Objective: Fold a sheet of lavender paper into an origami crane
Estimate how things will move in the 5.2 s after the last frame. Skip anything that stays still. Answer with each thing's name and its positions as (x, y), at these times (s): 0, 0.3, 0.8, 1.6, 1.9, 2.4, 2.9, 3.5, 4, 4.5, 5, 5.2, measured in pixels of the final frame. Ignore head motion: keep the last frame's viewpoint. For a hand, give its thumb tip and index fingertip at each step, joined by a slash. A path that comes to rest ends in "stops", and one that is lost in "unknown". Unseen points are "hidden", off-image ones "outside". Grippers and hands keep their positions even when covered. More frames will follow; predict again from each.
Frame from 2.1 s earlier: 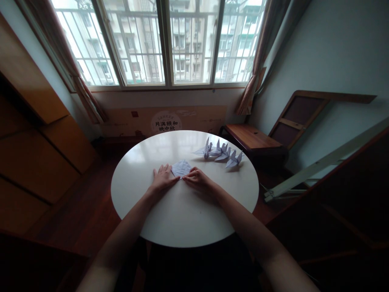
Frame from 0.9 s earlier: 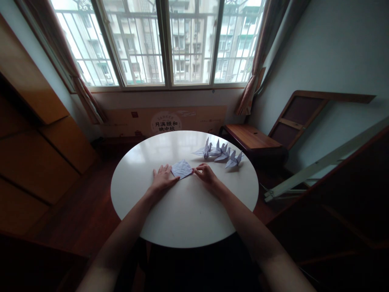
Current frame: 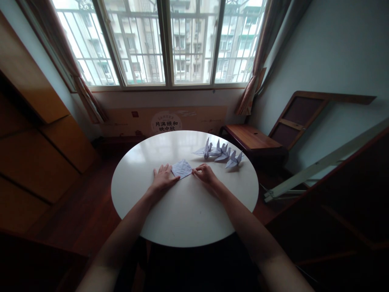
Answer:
left hand: (179, 177)/(172, 167) (178, 176)/(174, 165) (180, 178)/(181, 178) (171, 173)/(177, 169) (169, 170)/(172, 167) (178, 176)/(178, 173) (177, 175)/(178, 176) (176, 175)/(177, 177) (176, 173)/(176, 173) stops

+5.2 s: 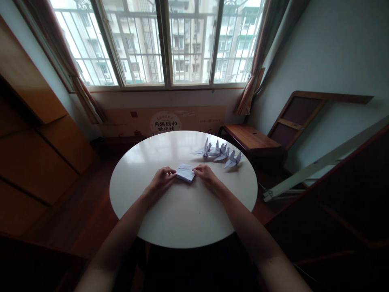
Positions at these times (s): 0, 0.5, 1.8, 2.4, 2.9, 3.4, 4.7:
left hand: (176, 175)/(177, 174) (176, 175)/(176, 174) (176, 176)/(179, 173) (180, 183)/(181, 176) (180, 181)/(180, 176) (180, 183)/(181, 175) (179, 178)/(180, 179)
right hand: (193, 171)/(192, 171) (193, 171)/(192, 171) (189, 174)/(190, 179) (189, 181)/(187, 175) (189, 178)/(188, 173) (190, 177)/(188, 174) (188, 179)/(187, 178)

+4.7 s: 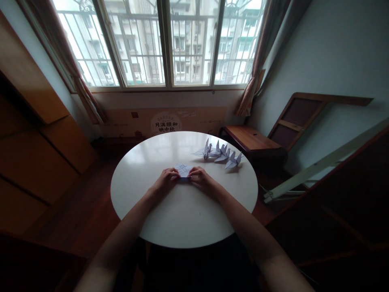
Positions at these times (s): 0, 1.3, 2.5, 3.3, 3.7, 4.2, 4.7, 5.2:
right hand: (189, 180)/(187, 178) (190, 174)/(191, 175) stops

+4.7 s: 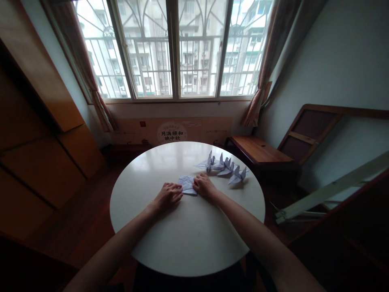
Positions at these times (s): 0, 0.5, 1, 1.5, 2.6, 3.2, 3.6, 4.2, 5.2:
left hand: (182, 196)/(185, 193) (180, 202)/(184, 192) (177, 203)/(185, 193) (178, 202)/(185, 192) (181, 185)/(182, 185) (179, 188)/(179, 188) (174, 183)/(178, 183) (183, 191)/(185, 188) (185, 194)/(188, 191)
right hand: (193, 184)/(196, 186) (193, 185)/(196, 187) (192, 186)/(196, 187) (192, 184)/(197, 186) (185, 191)/(184, 191) (184, 196)/(181, 192) (189, 192)/(188, 191) (186, 193)/(183, 191) (198, 187)/(200, 184)

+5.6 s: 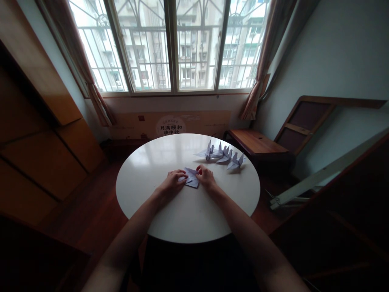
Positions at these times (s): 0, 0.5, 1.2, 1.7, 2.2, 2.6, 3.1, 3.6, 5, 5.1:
right hand: (197, 175)/(195, 172) (192, 178)/(189, 175) (189, 181)/(186, 180) stops

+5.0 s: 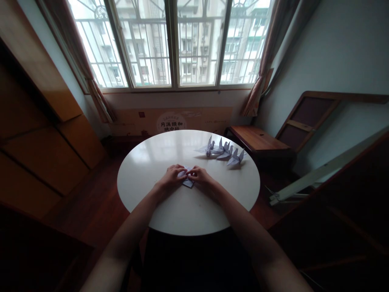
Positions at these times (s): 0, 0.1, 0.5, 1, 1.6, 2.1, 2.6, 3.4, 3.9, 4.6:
folded lavender paper sheet: (187, 178) (187, 177) (187, 177) (187, 177) (187, 177) (186, 176) (185, 174) (185, 169) (184, 175) (187, 171)
left hand: (187, 177)/(187, 172) (186, 177)/(187, 172) (186, 177)/(187, 172) (186, 177)/(187, 173) (187, 177)/(188, 172) (185, 177)/(186, 175) (187, 183)/(189, 173) (185, 173)/(187, 171) (184, 171)/(180, 160) (187, 180)/(188, 174)
right hand: (189, 177)/(186, 175) (189, 177)/(186, 175) (189, 177)/(186, 175) (189, 176)/(188, 173) (188, 176)/(187, 176) (188, 176)/(188, 173) (191, 173)/(188, 170) (190, 171)/(186, 168) (189, 170)/(188, 163) (189, 173)/(189, 171)

